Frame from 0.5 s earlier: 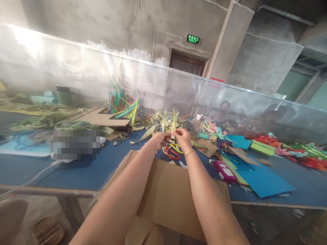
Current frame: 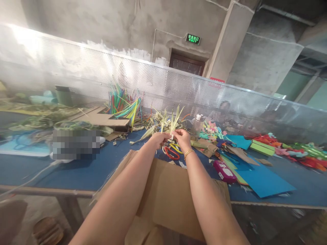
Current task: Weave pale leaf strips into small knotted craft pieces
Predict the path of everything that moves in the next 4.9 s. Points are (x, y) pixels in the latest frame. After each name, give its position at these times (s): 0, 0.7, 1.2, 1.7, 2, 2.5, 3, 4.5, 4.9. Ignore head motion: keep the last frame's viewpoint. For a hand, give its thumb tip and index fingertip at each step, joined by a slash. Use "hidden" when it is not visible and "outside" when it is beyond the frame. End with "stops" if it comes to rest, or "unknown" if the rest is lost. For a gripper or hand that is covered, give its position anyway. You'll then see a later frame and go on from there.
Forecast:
bundle of pale leaf strips: (173, 127) (172, 128) (171, 127) (174, 127) (176, 127) (180, 132) (176, 126) (182, 127) (181, 127)
left hand: (172, 137)/(170, 136) (170, 136)/(168, 136) (173, 136)/(170, 135) (174, 138)/(171, 136) (173, 139)/(171, 138) (173, 144)/(172, 142) (174, 139)/(171, 138) (174, 145)/(176, 141) (174, 141)/(171, 144)
right hand: (172, 132)/(174, 132) (172, 135)/(174, 133) (172, 134)/(173, 133) (172, 135)/(172, 133) (174, 133)/(176, 133) (183, 127)/(182, 130) (171, 133)/(172, 135) (180, 129)/(180, 129) (178, 129)/(179, 130)

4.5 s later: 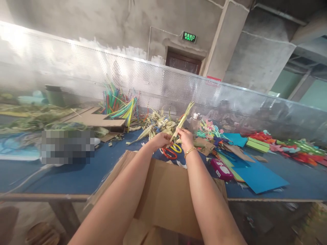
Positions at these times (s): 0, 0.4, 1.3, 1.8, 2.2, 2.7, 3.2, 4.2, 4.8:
bundle of pale leaf strips: (179, 126) (178, 126) (169, 126) (171, 126) (172, 124) (173, 126) (173, 133) (171, 125) (176, 126)
left hand: (171, 145)/(174, 141) (171, 141)/(169, 144) (167, 135)/(166, 134) (169, 135)/(168, 134) (171, 136)/(169, 134) (171, 139)/(169, 135) (168, 145)/(168, 141) (170, 136)/(163, 134) (173, 136)/(168, 133)
right hand: (177, 129)/(178, 129) (175, 128)/(176, 130) (166, 133)/(167, 133) (168, 132)/(169, 133) (169, 131)/(173, 133) (170, 133)/(171, 132) (172, 133)/(175, 132) (165, 134)/(166, 134) (170, 130)/(172, 133)

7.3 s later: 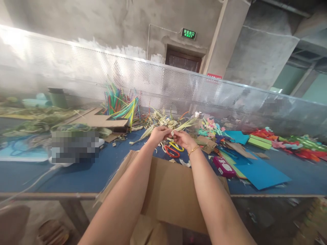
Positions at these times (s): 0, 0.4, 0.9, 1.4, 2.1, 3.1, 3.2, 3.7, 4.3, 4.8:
bundle of pale leaf strips: (180, 128) (178, 126) (174, 125) (173, 125) (170, 124) (172, 125) (172, 125) (173, 125) (177, 127) (176, 124)
left hand: (173, 130)/(171, 133) (172, 133)/(170, 134) (172, 136)/(170, 136) (170, 136)/(169, 136) (169, 135)/(167, 135) (173, 133)/(170, 133) (174, 132)/(171, 133) (173, 136)/(170, 135) (175, 138)/(173, 138) (174, 131)/(175, 136)

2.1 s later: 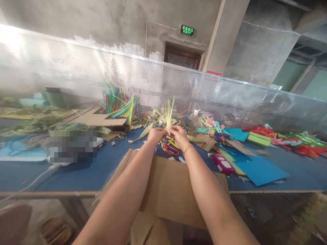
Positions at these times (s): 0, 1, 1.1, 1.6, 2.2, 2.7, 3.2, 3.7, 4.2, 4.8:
bundle of pale leaf strips: (169, 122) (171, 123) (171, 123) (171, 123) (175, 124) (174, 122) (174, 123) (170, 123) (173, 124) (175, 125)
left hand: (168, 133)/(166, 133) (172, 131)/(169, 131) (173, 130)/(170, 131) (172, 134)/(169, 133) (174, 136)/(172, 136) (173, 129)/(174, 134) (172, 131)/(172, 133) (170, 132)/(171, 134) (172, 136)/(172, 135) (173, 137)/(173, 139)

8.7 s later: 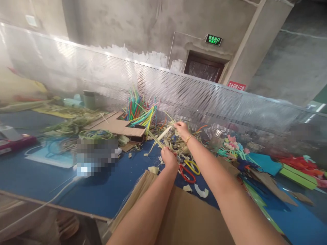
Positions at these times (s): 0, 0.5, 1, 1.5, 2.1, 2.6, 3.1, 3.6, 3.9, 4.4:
bundle of pale leaf strips: (158, 142) (181, 134) (190, 139) (170, 134) (161, 130) (181, 136) (161, 133) (156, 135) (154, 135) (187, 139)
thin pale leaf strip: (172, 121) (190, 140) (191, 146) (194, 148) (206, 152) (186, 147) hidden hidden hidden hidden
flat pale leaf strip: hidden hidden hidden hidden hidden hidden (185, 164) (185, 164) (180, 161) (187, 150)
left hand: (165, 147)/(169, 148) (183, 142)/(185, 140) (188, 148)/(188, 153) (177, 142)/(178, 144) (166, 138)/(169, 138) (179, 145)/(180, 150) (168, 141)/(172, 146) (165, 139)/(170, 144) (162, 140)/(167, 143) (185, 149)/(185, 155)
right hand: (174, 125)/(174, 127) (191, 143)/(191, 144) (192, 146)/(192, 146) (195, 149)/(196, 150) (207, 143)/(205, 144) (186, 148)/(185, 149) (182, 133)/(181, 133) (189, 137)/(186, 133) (182, 158)/(181, 159) (185, 155)/(185, 148)

